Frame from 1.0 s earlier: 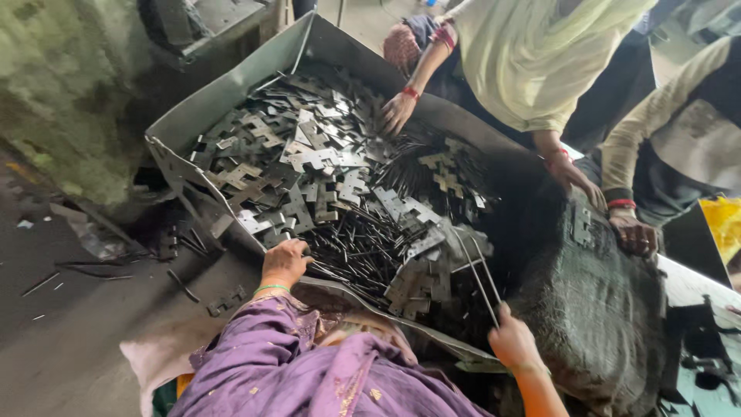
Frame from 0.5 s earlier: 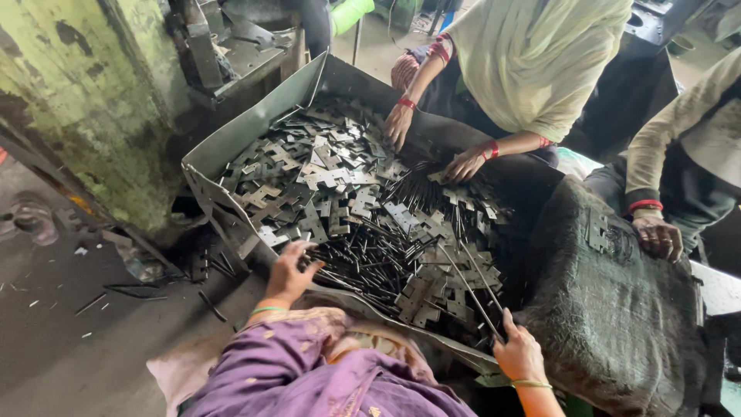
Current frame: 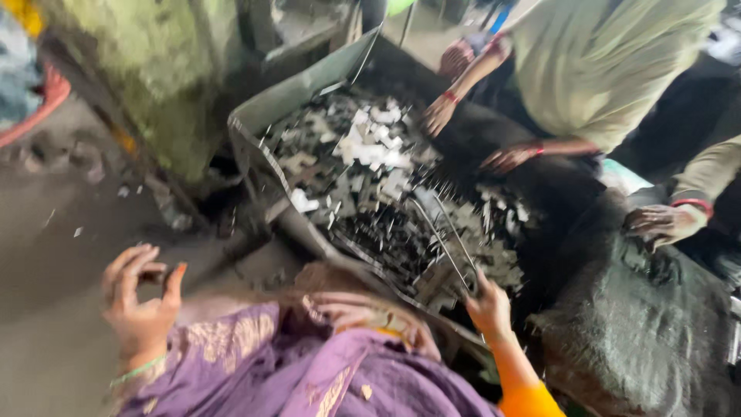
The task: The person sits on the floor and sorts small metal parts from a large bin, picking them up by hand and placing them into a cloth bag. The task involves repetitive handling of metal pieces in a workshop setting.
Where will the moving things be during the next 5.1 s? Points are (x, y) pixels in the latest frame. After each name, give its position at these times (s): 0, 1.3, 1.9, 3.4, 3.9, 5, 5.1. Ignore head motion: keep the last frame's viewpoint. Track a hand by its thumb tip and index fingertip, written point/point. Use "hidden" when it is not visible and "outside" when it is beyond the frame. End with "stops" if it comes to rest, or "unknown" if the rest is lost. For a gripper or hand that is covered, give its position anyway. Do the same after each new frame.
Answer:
long U-shaped metal wire: (446, 241) (301, 169) (329, 174) stops
notched steel hinge leaf: hidden (344, 193) (390, 231) (425, 234) (406, 265) (603, 300) (603, 300)
notched steel hinge leaf: hidden hidden hidden (482, 295) (462, 253) (609, 300) (609, 300)
left hand: (180, 260)/(156, 250) (336, 217)/(334, 211) (376, 217)/(364, 220) (426, 237)/(431, 235) (405, 248)/(419, 242) (384, 243)/(390, 241) (395, 237)/(398, 233)
right hand: (463, 292)/(477, 267) (485, 300)/(488, 278) (470, 303)/(473, 283) (479, 299)/(485, 285) (442, 262)/(448, 242) (549, 292)/(555, 277) (492, 285)/(504, 276)

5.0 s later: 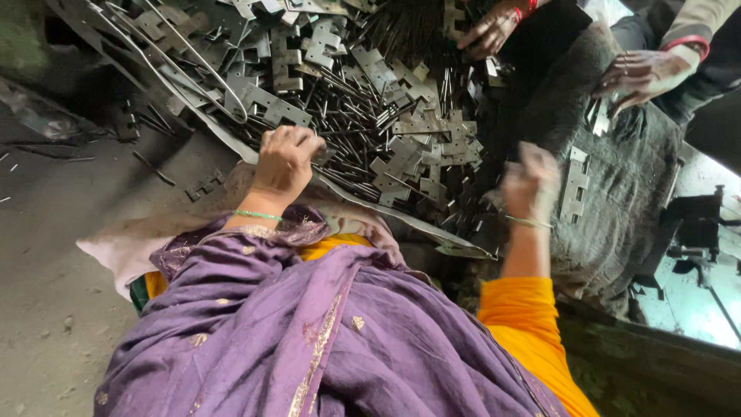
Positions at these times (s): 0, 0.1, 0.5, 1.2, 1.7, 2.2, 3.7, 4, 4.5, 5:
notched steel hinge leaf: hidden hidden (283, 111) (371, 158) (339, 169) (425, 183) hidden hidden hidden hidden
notched steel hinge leaf: hidden hidden hidden (453, 203) (357, 186) (430, 193) hidden hidden hidden hidden
notched steel hinge leaf: hidden hidden hidden hidden hidden hidden (389, 187) (405, 183) (454, 177) (446, 179)
left hand: (311, 150)/(318, 145) (322, 141)/(324, 134) (301, 105)/(310, 99) (366, 157)/(371, 151) (341, 145)/(366, 162) (300, 131)/(306, 125) (321, 164)/(320, 166) (319, 163)/(319, 166) (340, 182)/(336, 169) (304, 107)/(315, 112)
right hand: (516, 168)/(524, 150) (453, 169)/(467, 155) (426, 183)/(450, 161) (460, 178)/(462, 167) (364, 209)/(353, 174) (438, 201)/(436, 179) (403, 173)/(394, 135) (431, 179)/(427, 168) (484, 155)/(488, 152) (444, 135)/(436, 129)

